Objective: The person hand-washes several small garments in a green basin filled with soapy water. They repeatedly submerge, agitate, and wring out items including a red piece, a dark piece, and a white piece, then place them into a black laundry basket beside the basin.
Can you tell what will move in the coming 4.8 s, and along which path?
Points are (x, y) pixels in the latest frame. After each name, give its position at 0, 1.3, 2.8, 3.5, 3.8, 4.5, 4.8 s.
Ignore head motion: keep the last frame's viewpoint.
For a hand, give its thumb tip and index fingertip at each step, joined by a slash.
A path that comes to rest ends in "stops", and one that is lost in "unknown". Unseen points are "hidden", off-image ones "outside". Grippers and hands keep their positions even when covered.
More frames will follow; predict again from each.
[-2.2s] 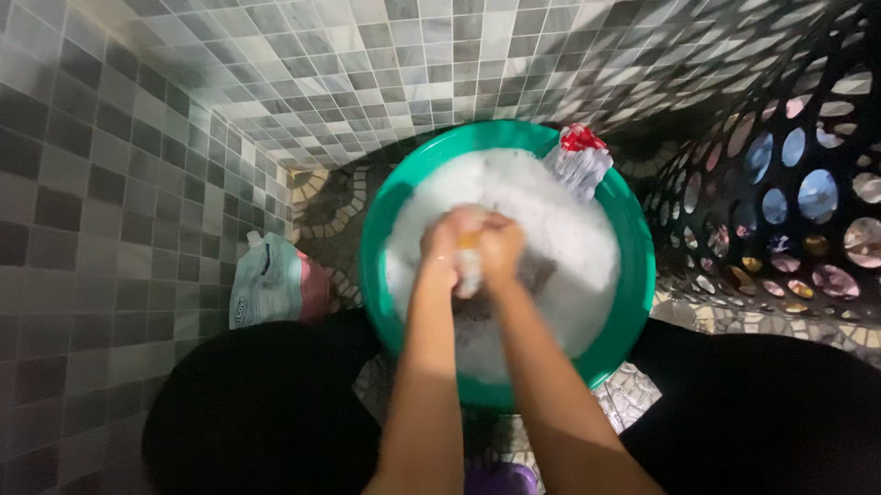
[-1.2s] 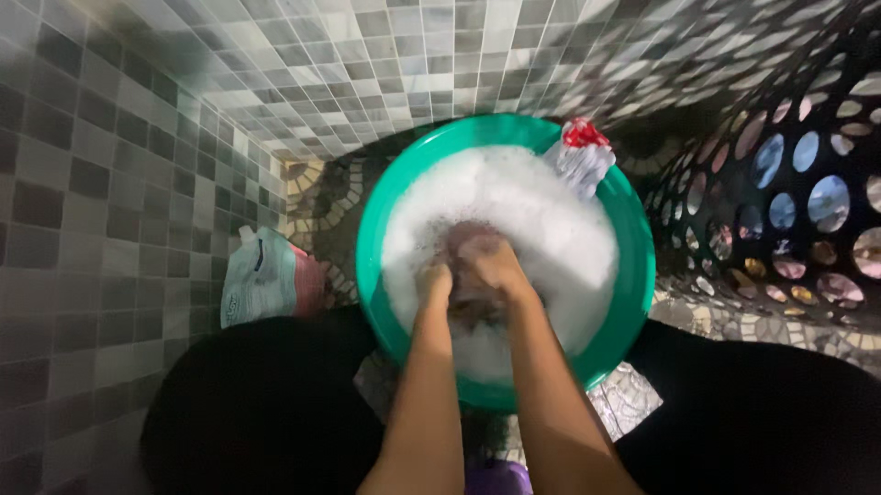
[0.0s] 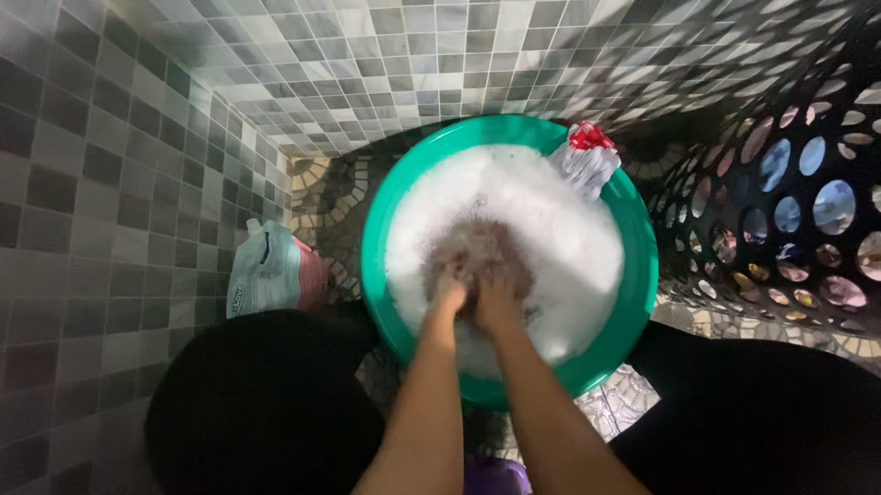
white floral garment: (475, 261) (481, 249) (493, 238) (462, 221) (438, 223) (463, 236) (474, 274)
left hand: (467, 268)/(456, 260) (452, 223)/(461, 228) (484, 304)/(472, 274) (463, 201)/(475, 195) (418, 204)/(434, 200) (491, 296)/(474, 271) (471, 276)/(454, 272)
right hand: (479, 296)/(484, 268) (508, 229)/(523, 228) (494, 296)/(518, 274) (473, 191)/(480, 205) (408, 240)/(416, 250) (487, 253)/(508, 233) (486, 273)/(507, 265)

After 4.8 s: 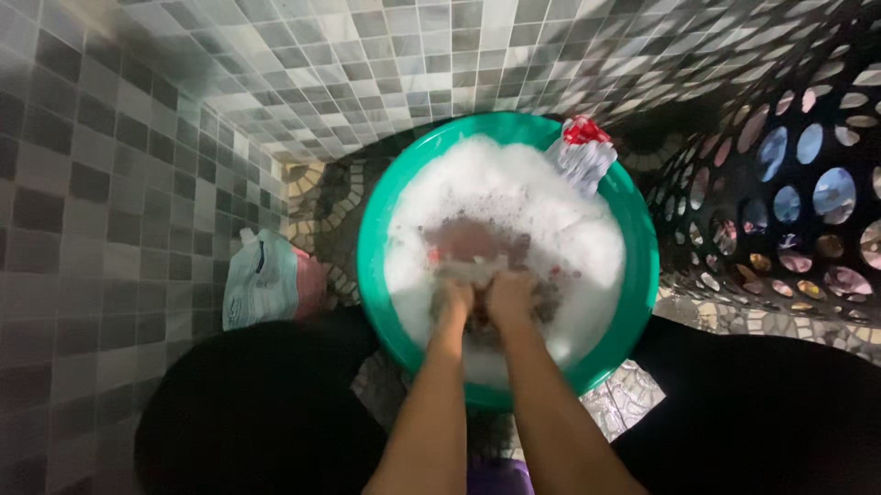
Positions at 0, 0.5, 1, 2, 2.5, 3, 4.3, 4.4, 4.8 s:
white floral garment: (475, 275) (424, 228) (416, 226) (486, 283) (494, 221) (460, 227) (471, 253) (457, 259) (488, 235)
left hand: (472, 276)/(455, 273) (430, 197)/(447, 199) (432, 213)/(450, 205) (461, 278)/(451, 274) (455, 176)/(466, 177) (442, 187)/(451, 186) (465, 242)/(474, 243) (462, 233)/(473, 233) (476, 203)/(489, 198)
right hand: (487, 273)/(508, 265) (413, 239)/(413, 234) (412, 245)/(425, 251) (497, 292)/(503, 287) (435, 211)/(440, 206) (416, 224)/(432, 223) (476, 233)/(469, 226) (464, 234)/(462, 232) (508, 212)/(500, 211)

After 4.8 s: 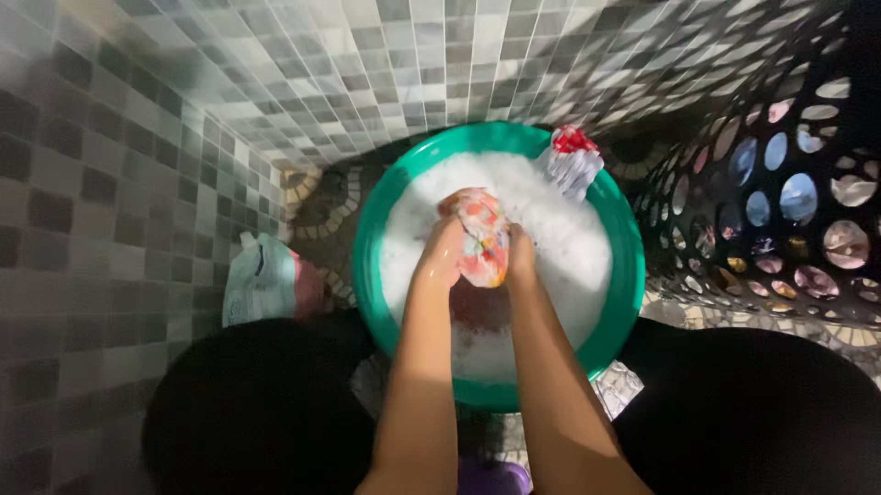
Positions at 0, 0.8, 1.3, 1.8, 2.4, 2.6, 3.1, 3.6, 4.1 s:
white floral garment: (480, 241) (483, 162) (484, 160) (482, 135) outside hidden hidden hidden hidden
left hand: (469, 210)/(481, 205) (474, 100)/(489, 110) (481, 97)/(491, 102) (498, 128)/(479, 137) (529, 127)/(509, 139) (515, 154)/(492, 147) (494, 188)/(480, 179) (481, 193)/(475, 189) (481, 217)/(479, 231)
right hand: (500, 218)/(492, 218) (470, 152)/(465, 177) (453, 207)/(458, 193) (466, 214)/(486, 194) (728, 1)/outside outside (535, 183)/(553, 156) (495, 354)/(502, 343) (496, 249)/(489, 248)

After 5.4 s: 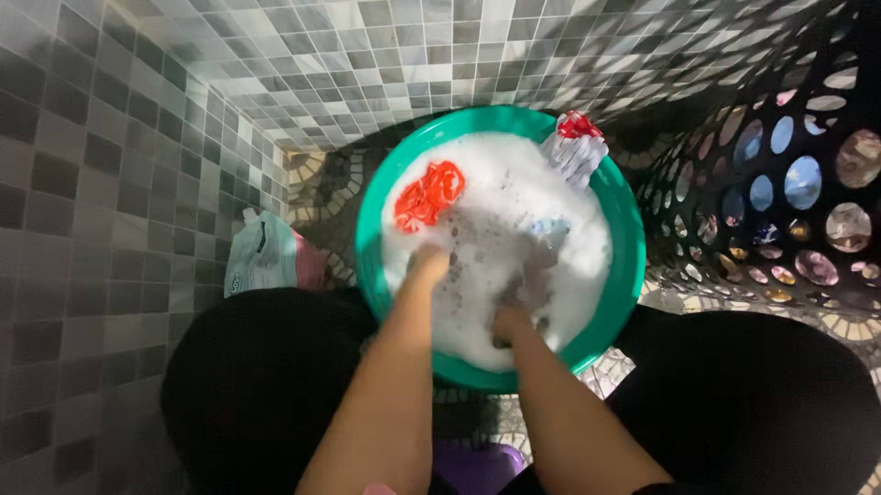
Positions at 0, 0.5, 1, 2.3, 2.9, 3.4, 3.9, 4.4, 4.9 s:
small pink garment: hidden (472, 250) (508, 257) (481, 253) (474, 248) (460, 236) (489, 282) (434, 237) (470, 225)
left hand: (446, 248)/(436, 241) (457, 244)/(460, 252) (457, 243)/(458, 259) (470, 246)/(468, 240) (458, 230)/(459, 232) (473, 219)/(482, 226) (492, 263)/(473, 259) (449, 208)/(457, 219) (463, 208)/(464, 215)
right hand: (488, 315)/(494, 312) (472, 243)/(466, 244) (491, 255)/(492, 261) (486, 245)/(489, 242) (476, 242)/(481, 241) (477, 225)/(470, 227) (498, 280)/(500, 275) (451, 226)/(454, 229) (485, 219)/(488, 220)

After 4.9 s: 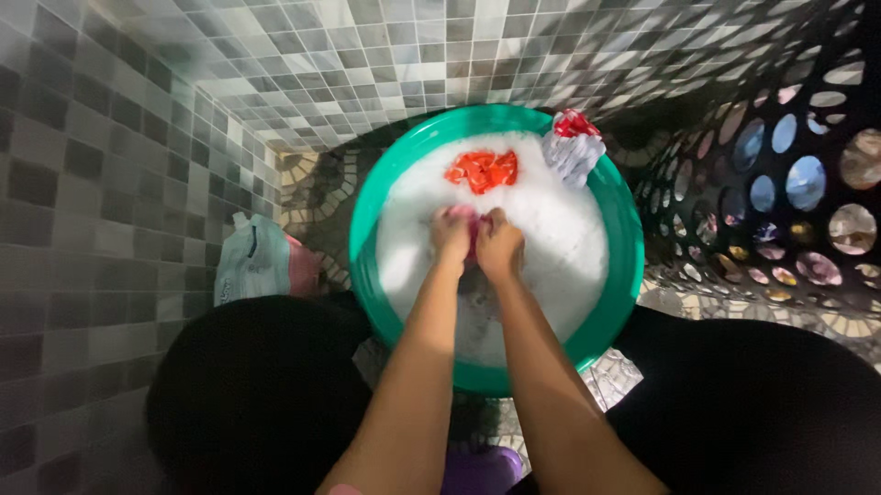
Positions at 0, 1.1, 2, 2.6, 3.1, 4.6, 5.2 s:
small pink garment: (469, 228) hidden hidden hidden hidden hidden (464, 258)
left hand: (462, 211)/(463, 217) (463, 212)/(481, 217) (459, 253)/(468, 261) (462, 237)/(470, 246) (456, 281)/(455, 289) (451, 257)/(460, 259) (444, 235)/(460, 234)
right hand: (484, 222)/(487, 223) (448, 221)/(458, 246) (440, 254)/(450, 258) (462, 236)/(462, 243) (474, 294)/(479, 291) (440, 260)/(455, 266) (478, 237)/(471, 237)

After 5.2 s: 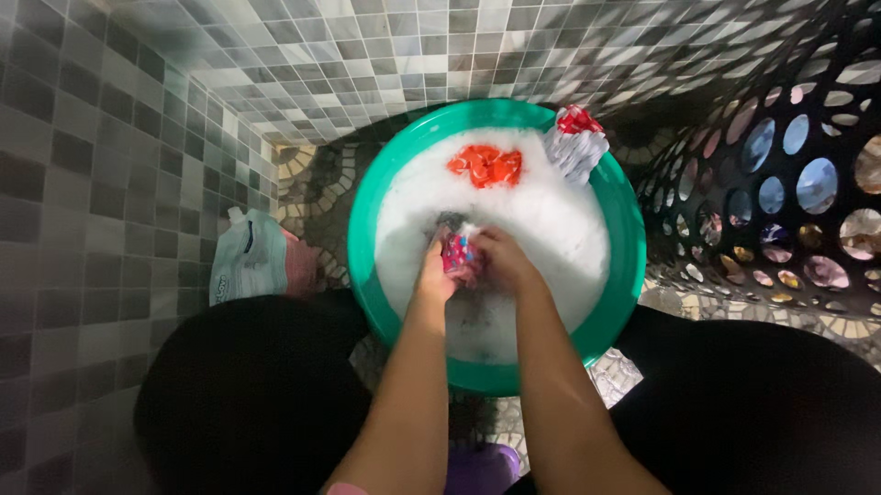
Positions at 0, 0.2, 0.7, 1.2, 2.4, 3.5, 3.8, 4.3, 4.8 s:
small pink garment: (461, 256) (453, 267) (449, 289) (458, 275) (473, 252) (516, 215) (529, 211) (529, 197) (627, 109)
small pink patterned garment: hidden hidden hidden hidden hidden (464, 285) (450, 253) (446, 235) hidden
left hand: (441, 233)/(457, 231) (441, 243)/(455, 243) (434, 266)/(452, 268) (438, 250)/(453, 254) (479, 229)/(471, 230) (452, 264)/(461, 276) (435, 232)/(442, 247) (427, 205)/(444, 220) (415, 171)/(429, 164)
right hand: (475, 235)/(469, 235) (499, 220)/(493, 219) (592, 175)/(580, 192) (508, 224)/(506, 215) (489, 223)/(464, 229) (500, 199)/(511, 204) (551, 153)/(541, 192) (528, 150)/(530, 175) (658, 117)/(649, 104)

